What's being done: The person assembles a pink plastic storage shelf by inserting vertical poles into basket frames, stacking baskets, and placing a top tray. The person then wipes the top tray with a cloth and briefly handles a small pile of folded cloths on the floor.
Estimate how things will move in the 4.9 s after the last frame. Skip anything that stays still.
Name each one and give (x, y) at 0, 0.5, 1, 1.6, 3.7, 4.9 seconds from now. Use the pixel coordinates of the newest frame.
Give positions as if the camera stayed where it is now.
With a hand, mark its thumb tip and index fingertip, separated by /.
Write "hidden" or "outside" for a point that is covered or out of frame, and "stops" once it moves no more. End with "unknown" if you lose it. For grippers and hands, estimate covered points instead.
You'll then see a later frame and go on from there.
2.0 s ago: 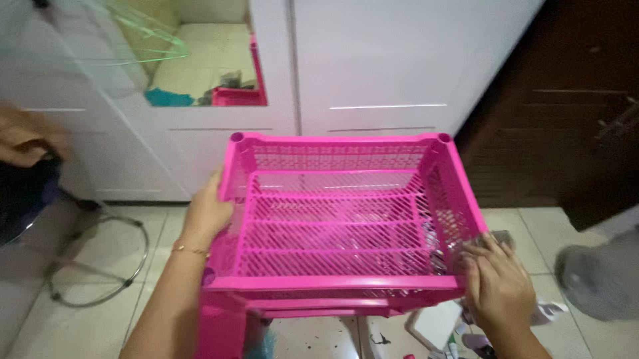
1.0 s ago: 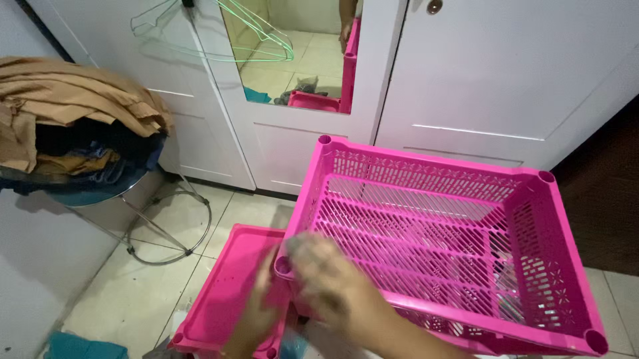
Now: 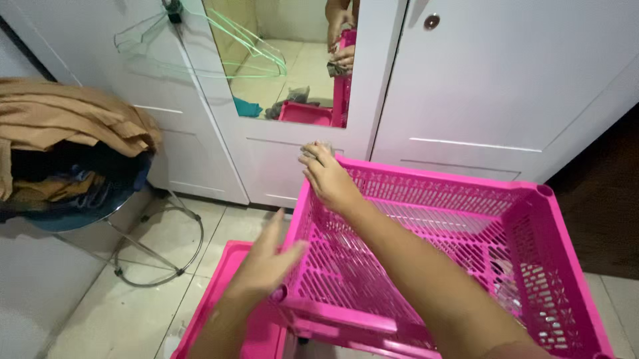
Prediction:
pink plastic basket shelf: (424, 269) (418, 279) (411, 279) (396, 291) (420, 324) (385, 318)
gray wiping cloth: (313, 152) (319, 161) (477, 185) (554, 316) hidden hidden
left hand: (297, 247)/(275, 218) (290, 261)/(296, 207) (297, 253)/(290, 205) (300, 240)/(290, 194) (427, 281)/(408, 276) (422, 286)/(402, 279)
right hand: (304, 174)/(300, 161) (325, 183)/(311, 166) (469, 190)/(467, 184) (586, 315)/(554, 275) outside (635, 312)/(631, 318)

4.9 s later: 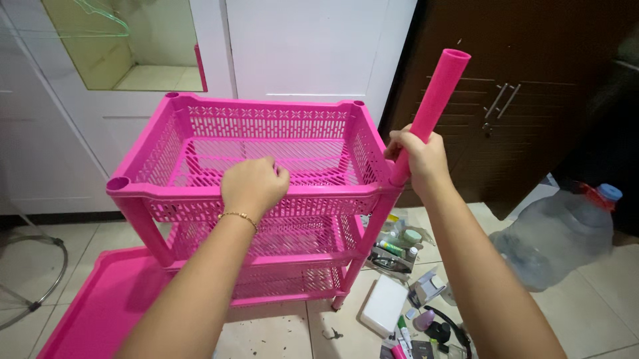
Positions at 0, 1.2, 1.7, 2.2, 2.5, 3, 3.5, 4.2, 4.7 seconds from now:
pink plastic basket shelf: (262, 207) (264, 199) (272, 207) (272, 209) (282, 209) (271, 211) (256, 196) (254, 185) (263, 205)
pink plastic pole: hidden outside (418, 342) (435, 294) (448, 262) (374, 27) (372, 41) (376, 48) (378, 51)
left hand: (281, 169)/(270, 175) (280, 168)/(272, 173) (278, 166)/(270, 173) (277, 168)/(270, 179) (287, 169)/(279, 178) (291, 165)/(283, 180) (291, 168)/(283, 174) (287, 164)/(280, 173) (282, 159)/(279, 166)
right hand: (395, 134)/(396, 140) (425, 157)/(435, 139) (361, 322)/(360, 329) (362, 295)/(360, 295) (375, 253)/(376, 251) (360, 35)/(366, 38) (363, 48)/(365, 53) (363, 61)/(364, 68) (348, 82)/(387, 77)

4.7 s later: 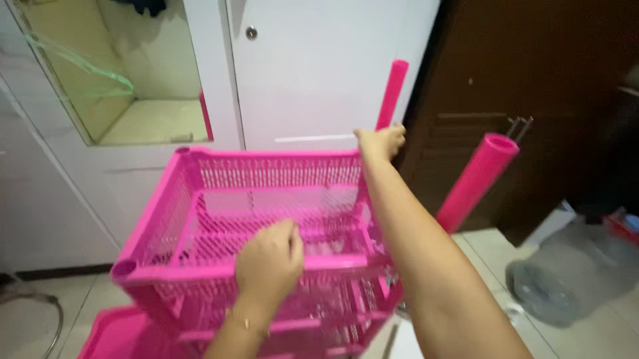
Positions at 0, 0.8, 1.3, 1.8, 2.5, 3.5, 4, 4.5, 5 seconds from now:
pink plastic pole: (389, 103) hidden hidden hidden hidden hidden (362, 117) stops
pink plastic pole: outside outside outside outside outside outside (330, 294) (258, 183) (219, 105)
pink plastic pole: outside outside outside outside outside outside (266, 328) (149, 214) (143, 205)
left hand: (296, 231)/(293, 238) outside outside outside outside outside (281, 320)/(277, 307) (159, 206)/(165, 213) (150, 189)/(154, 202)
right hand: (358, 130)/(398, 123) outside outside outside outside outside (314, 340)/(321, 297) (236, 237)/(236, 208) (191, 115)/(194, 122)

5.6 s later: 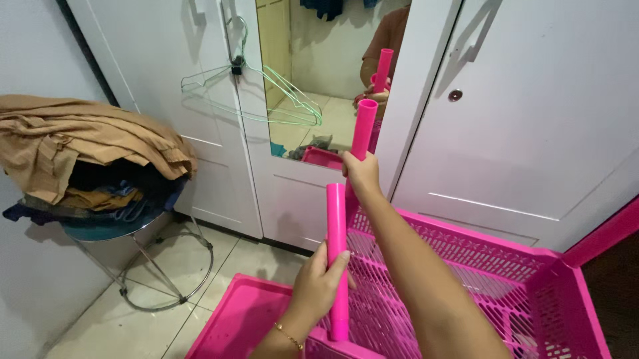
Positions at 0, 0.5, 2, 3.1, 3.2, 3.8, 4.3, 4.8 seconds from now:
pink plastic basket shelf: (444, 309) (444, 309) (444, 309) outside (457, 355) (454, 345) (454, 346) (452, 350)
pink plastic pole: (359, 150) (356, 153) (350, 165) (376, 193) stops
pink plastic pole: (337, 261) (336, 264) (332, 267) (338, 270) (330, 280) (306, 280) (306, 291) (309, 307)
left hand: (347, 252)/(348, 251) (343, 255)/(346, 254) (340, 259)/(338, 256) outside/(298, 301) (335, 356)/(313, 309) (332, 351)/(325, 339) (328, 348)/(321, 330) (326, 350)/(322, 344)
right hand: (343, 154)/(345, 167) (339, 149)/(345, 153) (331, 156)/(338, 160) (307, 275)/(314, 281) (297, 285)/(305, 292) (276, 282)/(285, 287) (280, 312)/(293, 308) (265, 249)/(286, 259)

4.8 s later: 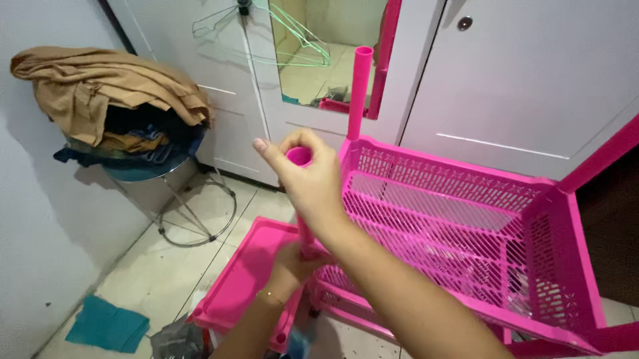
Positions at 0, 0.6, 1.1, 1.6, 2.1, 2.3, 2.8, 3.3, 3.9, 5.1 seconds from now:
pink plastic basket shelf: (439, 259) (432, 258) (416, 265) (426, 292) (434, 281) (413, 294) (421, 244) stops
pink plastic pole: (619, 337) (619, 337) (619, 337) (619, 337) outside outside outside stops
pink plastic pole: (304, 202) (294, 213) (283, 227) (283, 227) (299, 183) (296, 191) (316, 172) stops
pink plastic top tray: (254, 279) (254, 279) (254, 279) (254, 279) (254, 279) (254, 279) (254, 279) (261, 276) (258, 271) (134, 122)
small blue packet: hidden hidden hidden hidden hidden hidden hidden (289, 358) (291, 336) hidden
left hand: (328, 260)/(325, 256) (320, 269)/(318, 249) (300, 270)/(299, 262) (272, 248)/(271, 242) (308, 73)/(295, 86) (307, 121)/(285, 101) (286, 279)/(280, 274) (263, 318)/(253, 321) (253, 306)/(230, 314) outside
right hand: (264, 152)/(284, 163) (253, 185)/(269, 188) (395, 254)/(413, 252) (469, 316)/(476, 302) outside outside (397, 308)/(396, 295) outside/(289, 352) (289, 346)/(294, 331) (242, 214)/(257, 184)

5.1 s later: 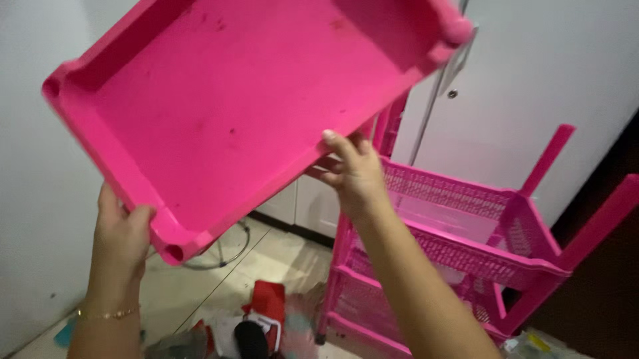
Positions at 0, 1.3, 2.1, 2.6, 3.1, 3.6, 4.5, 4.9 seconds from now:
pink plastic pole: (599, 224) (599, 224) (599, 224) (599, 224) (599, 224) (599, 224) (624, 242) (628, 248)
pink plastic top tray: (255, 100) (535, 86) (482, 107) (493, 91) (498, 89) (500, 89) (491, 98) (490, 103)
left hand: (152, 204)/(129, 170) (364, 59)/(375, 66) (353, 72)/(360, 80) (348, 76)/(357, 80) (350, 71)/(360, 82) (343, 77)/(352, 90) (348, 78)/(360, 86) (336, 71)/(350, 84)
right hand: (324, 134)/(326, 132) (557, 109)/(544, 120) (638, 179)/outside outside outside outside outside outside

